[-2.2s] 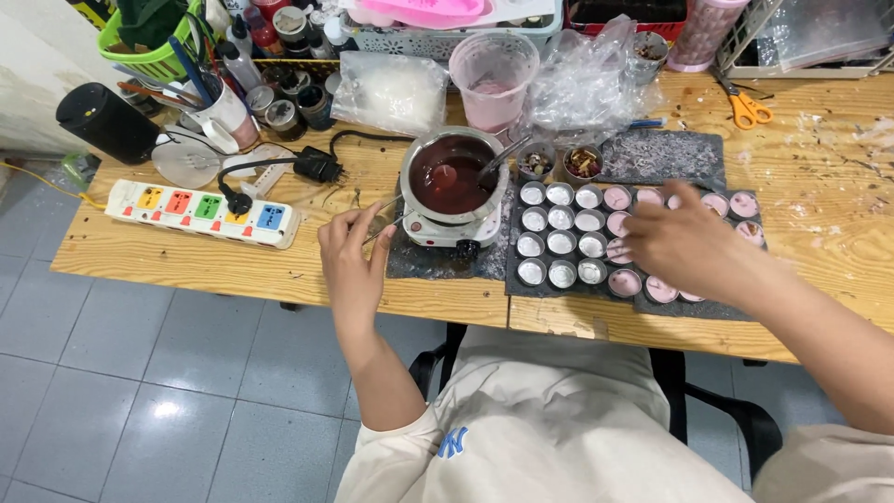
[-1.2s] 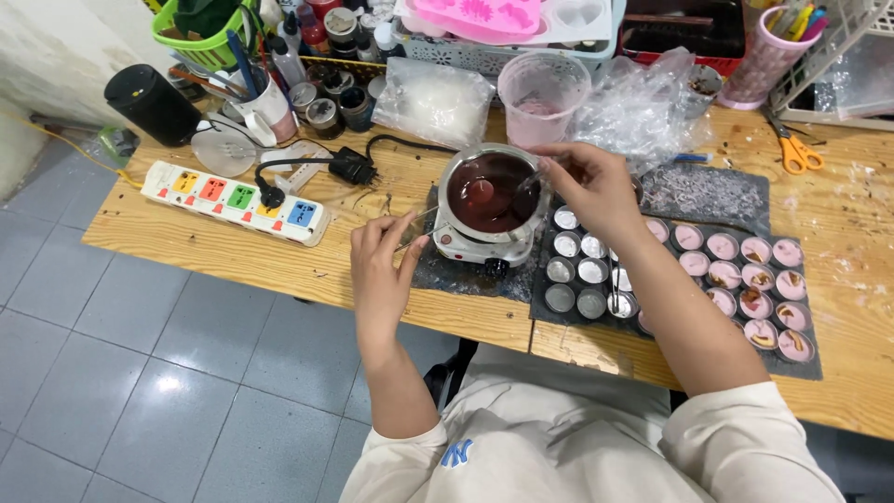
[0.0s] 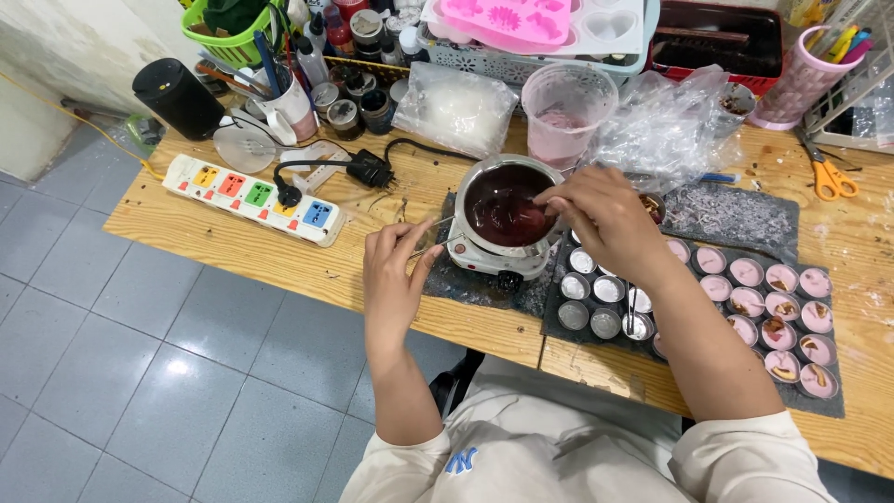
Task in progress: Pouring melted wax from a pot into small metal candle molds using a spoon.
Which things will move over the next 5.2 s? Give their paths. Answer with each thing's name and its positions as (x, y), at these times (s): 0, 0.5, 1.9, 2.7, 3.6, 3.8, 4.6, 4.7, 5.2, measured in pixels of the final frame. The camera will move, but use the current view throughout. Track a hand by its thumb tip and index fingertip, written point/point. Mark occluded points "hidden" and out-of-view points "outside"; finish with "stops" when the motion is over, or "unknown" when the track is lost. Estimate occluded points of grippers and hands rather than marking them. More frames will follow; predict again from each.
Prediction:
metal spoon: (539, 208) (533, 209) (552, 182) (553, 186) (556, 193) (552, 180) (548, 202) (538, 200) (539, 203)
right hand: (554, 206)/(543, 202) (556, 204)/(550, 207) (570, 192)/(566, 187) (571, 199)/(567, 194) (603, 161)/(584, 171) (585, 173)/(573, 174) (564, 194)/(557, 193) (557, 198)/(551, 196) (557, 202)/(553, 200)

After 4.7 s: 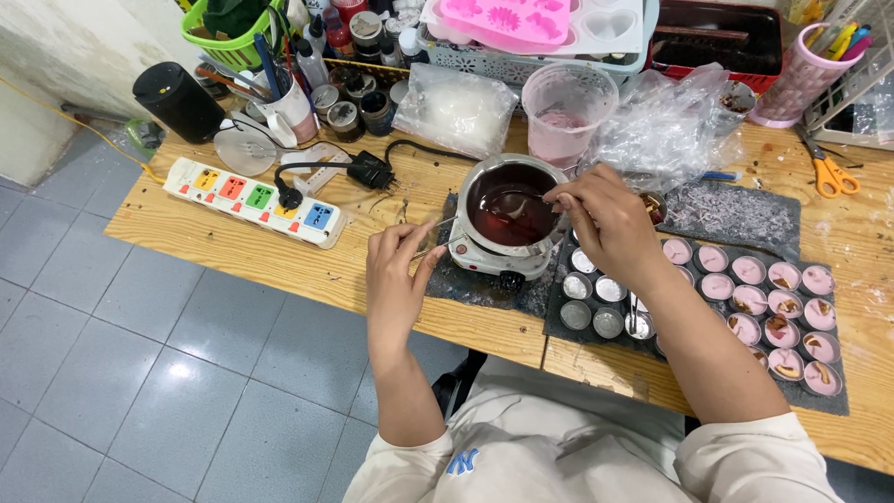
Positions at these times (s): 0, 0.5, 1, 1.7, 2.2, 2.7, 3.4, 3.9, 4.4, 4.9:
metal spoon: (539, 200) (540, 204) (556, 201) (555, 174) (551, 192) stops
right hand: (558, 198)/(552, 196) (558, 202)/(554, 200) (583, 179)/(574, 190) (601, 164)/(586, 168) (575, 188)/(570, 190) (570, 192)/(565, 193) (604, 164)/(583, 175) (567, 199)/(566, 198) stops

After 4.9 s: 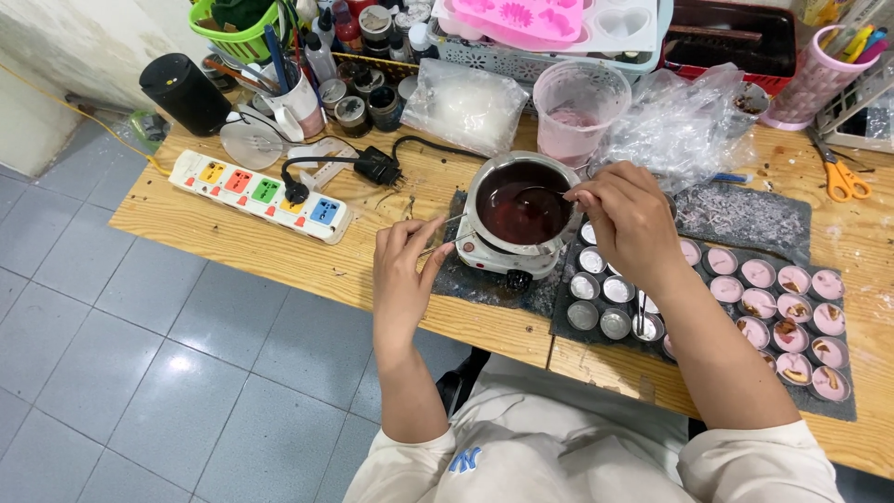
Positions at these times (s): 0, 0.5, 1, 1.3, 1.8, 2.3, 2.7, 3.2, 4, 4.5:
left hand: (453, 250)/(442, 217) (448, 248)/(439, 218) (450, 248)/(441, 217) (450, 250)/(441, 217) (452, 248)/(441, 216) (462, 249)/(439, 219) (474, 257)/(450, 234) stops
right hand: (579, 193)/(576, 195) (577, 178)/(571, 182) (585, 177)/(579, 186) (568, 189)/(566, 190) (563, 193)/(559, 192) (572, 190)/(573, 187) (593, 169)/(574, 183) (603, 165)/(588, 170) (615, 157)/(596, 170) (621, 154)/(599, 170)

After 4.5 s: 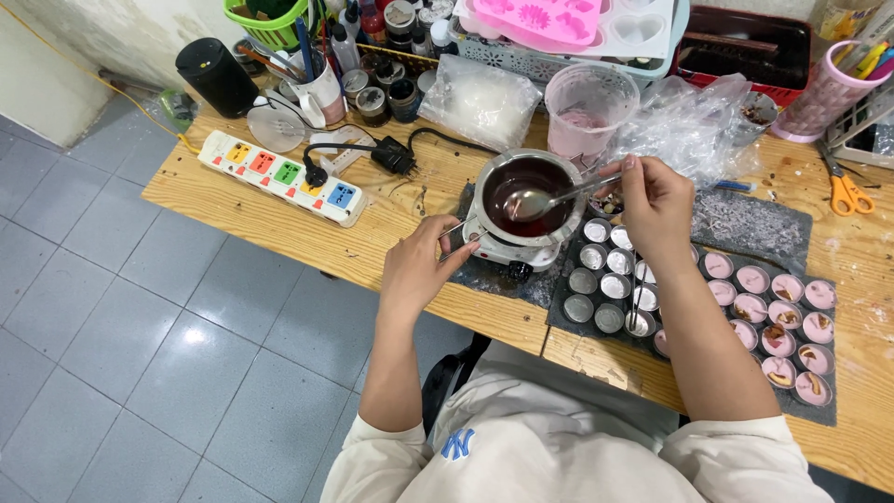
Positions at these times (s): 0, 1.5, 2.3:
metal spoon: (567, 194) (572, 221) (665, 208)
right hand: (627, 158)/(605, 172) (631, 227)/(612, 231) (772, 207)/(738, 211)

